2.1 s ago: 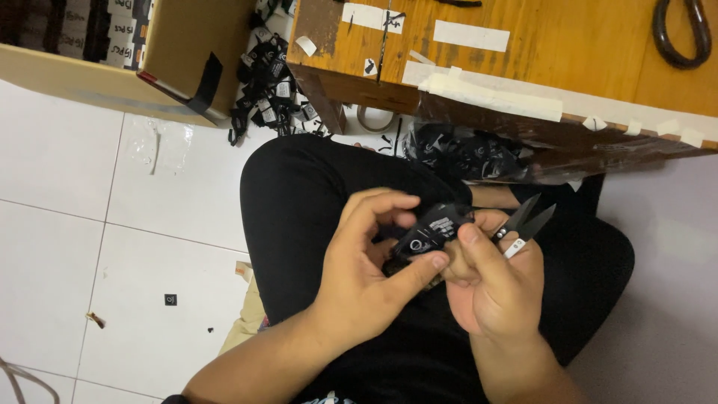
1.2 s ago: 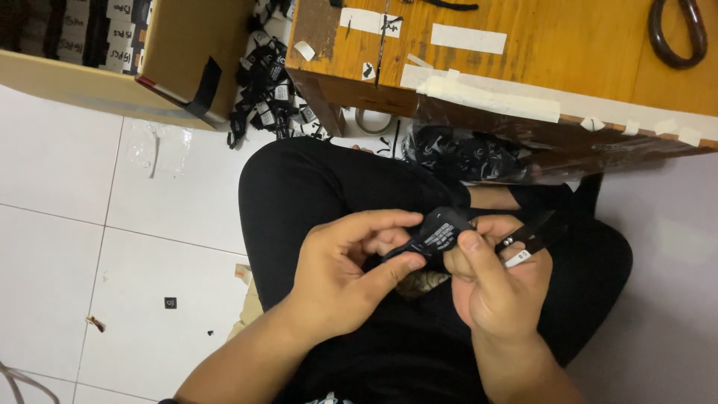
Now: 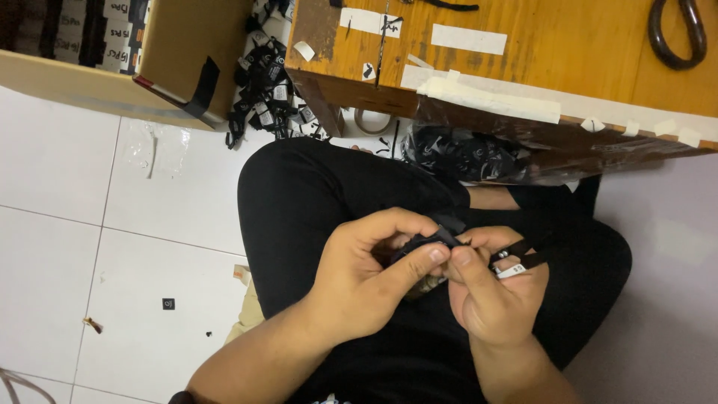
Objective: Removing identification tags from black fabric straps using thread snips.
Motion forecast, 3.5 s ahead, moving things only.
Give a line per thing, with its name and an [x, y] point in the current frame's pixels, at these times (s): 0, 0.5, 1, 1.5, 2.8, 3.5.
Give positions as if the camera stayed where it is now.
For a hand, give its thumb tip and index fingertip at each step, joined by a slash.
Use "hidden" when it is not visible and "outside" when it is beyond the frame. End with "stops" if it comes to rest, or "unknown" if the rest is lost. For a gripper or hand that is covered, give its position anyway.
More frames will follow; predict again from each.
black thread snips: [513, 261] [513, 257] [525, 264] [523, 268] [494, 261] [474, 252]
black fabric strap with printed tag: [430, 240] [421, 238] [415, 233] [426, 242] [409, 234] [409, 232]
left hand: [437, 257]/[443, 241] [434, 252]/[444, 239] [430, 238]/[439, 225] [438, 250]/[447, 237] [428, 243]/[431, 231] [427, 241]/[436, 234]
right hand: [463, 258]/[467, 247] [457, 252]/[463, 246] [477, 253]/[478, 247] [461, 254]/[471, 241] [515, 254]/[468, 233] [467, 263]/[458, 242]

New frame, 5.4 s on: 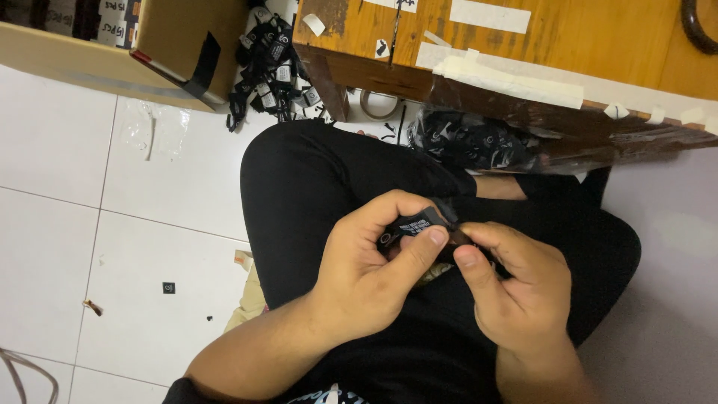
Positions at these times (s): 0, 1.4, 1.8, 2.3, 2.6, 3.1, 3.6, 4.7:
black thread snips: [469, 241] [471, 239] [469, 238] [466, 241] [466, 240] [466, 240] [466, 244] [523, 245]
black fabric strap with printed tag: [416, 224] [416, 230] [414, 230] [414, 230] [414, 230] [411, 230] [410, 233] [452, 237]
left hand: [438, 240]/[444, 229] [435, 238]/[446, 229] [433, 238]/[446, 229] [432, 236]/[443, 228] [431, 237]/[445, 230] [429, 239]/[437, 224] [429, 239]/[441, 229] [448, 276]/[459, 270]
right hand: [455, 251]/[458, 231] [459, 251]/[460, 233] [457, 248]/[459, 230] [452, 249]/[456, 233] [451, 249]/[455, 233] [454, 248]/[456, 237] [453, 251]/[457, 238] [478, 253]/[476, 236]

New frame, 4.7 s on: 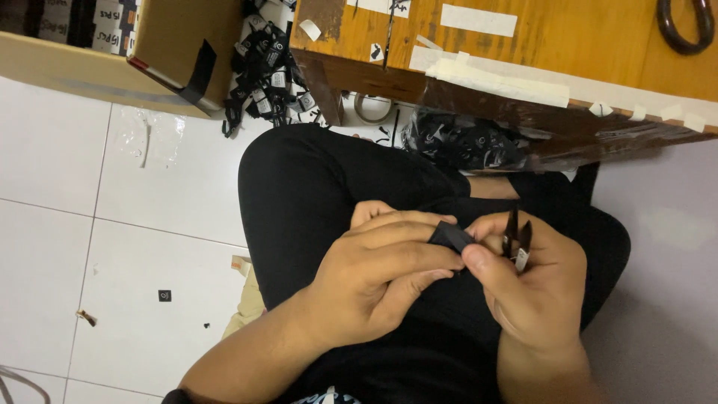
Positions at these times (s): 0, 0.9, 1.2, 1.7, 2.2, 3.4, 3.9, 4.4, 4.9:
black thread snips: [517, 244] [525, 240] [535, 262] [525, 251] [527, 260] [533, 237] [489, 236] [467, 250] [455, 245]
black fabric strap with printed tag: [449, 237] [442, 234] [441, 230] [444, 230] [433, 225] [419, 228] [419, 222] [408, 228] [408, 230]
left hand: [446, 274]/[457, 268] [444, 254]/[435, 230] [444, 248]/[437, 217] [443, 247]/[441, 229] [433, 240]/[429, 229] [429, 237]/[430, 225] [426, 234]/[426, 220] [418, 236]/[423, 225] [418, 234]/[427, 231]
right hand: [474, 252]/[472, 236] [497, 253]/[487, 215] [474, 254]/[490, 242] [461, 242]/[480, 232] [461, 257]/[492, 225] [494, 235]/[483, 226] [445, 240]/[450, 223] [484, 237]/[438, 250] [468, 239]/[430, 258]

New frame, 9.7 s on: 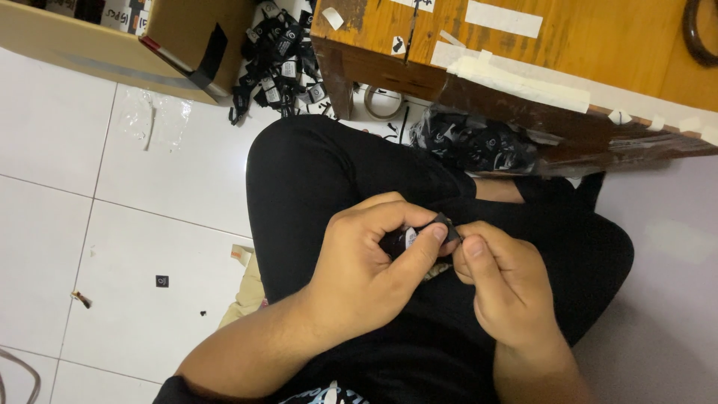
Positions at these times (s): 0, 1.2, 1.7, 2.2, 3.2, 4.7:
black thread snips: [460, 239] hidden hidden hidden hidden [515, 249]
black fabric strap with printed tag: [424, 230] [424, 231] [427, 231] [427, 234] [427, 235] [423, 252]
left hand: [440, 236]/[445, 236] [439, 240]/[444, 236] [441, 237]/[447, 237] [441, 241]/[446, 239] [441, 243]/[445, 241] [427, 255]/[454, 244]
right hand: [471, 242]/[442, 251] [469, 241]/[445, 254] [474, 242]/[446, 253] [466, 242]/[444, 255] [470, 243]/[443, 252] [459, 244]/[458, 230]

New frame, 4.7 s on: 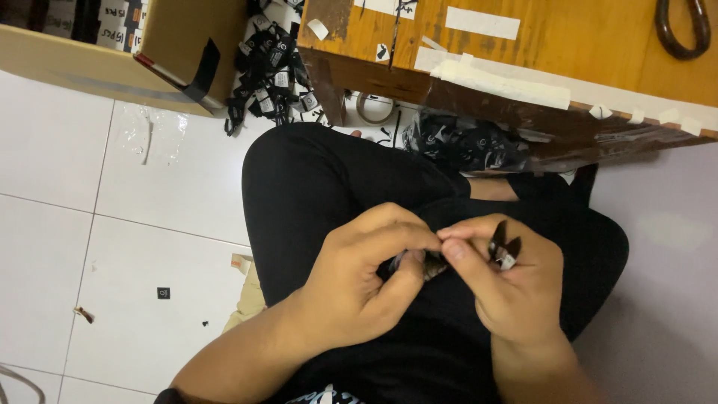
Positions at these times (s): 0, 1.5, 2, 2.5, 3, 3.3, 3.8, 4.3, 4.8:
black thread snips: [504, 249] [505, 256] [515, 261] [493, 256] [460, 254] [454, 254] [448, 256] [445, 253] [442, 248]
black fabric strap with printed tag: [411, 257] [429, 243] [422, 239] [420, 238] [410, 240] [405, 242] [400, 246] stops
left hand: [415, 260]/[440, 248] [436, 260]/[433, 241] [429, 247]/[424, 238] [426, 243]/[426, 233] [427, 251]/[410, 189] [426, 252]/[406, 193] [423, 257]/[405, 198] [420, 255]/[401, 196] [418, 252]/[400, 193]
right hand: [449, 247]/[447, 234] [459, 260]/[456, 247] [465, 254]/[472, 223] [452, 257]/[447, 247] [477, 248]/[436, 263] [472, 250]/[438, 276] [465, 253]/[431, 275] [459, 251]/[434, 279] [456, 247]/[431, 271]

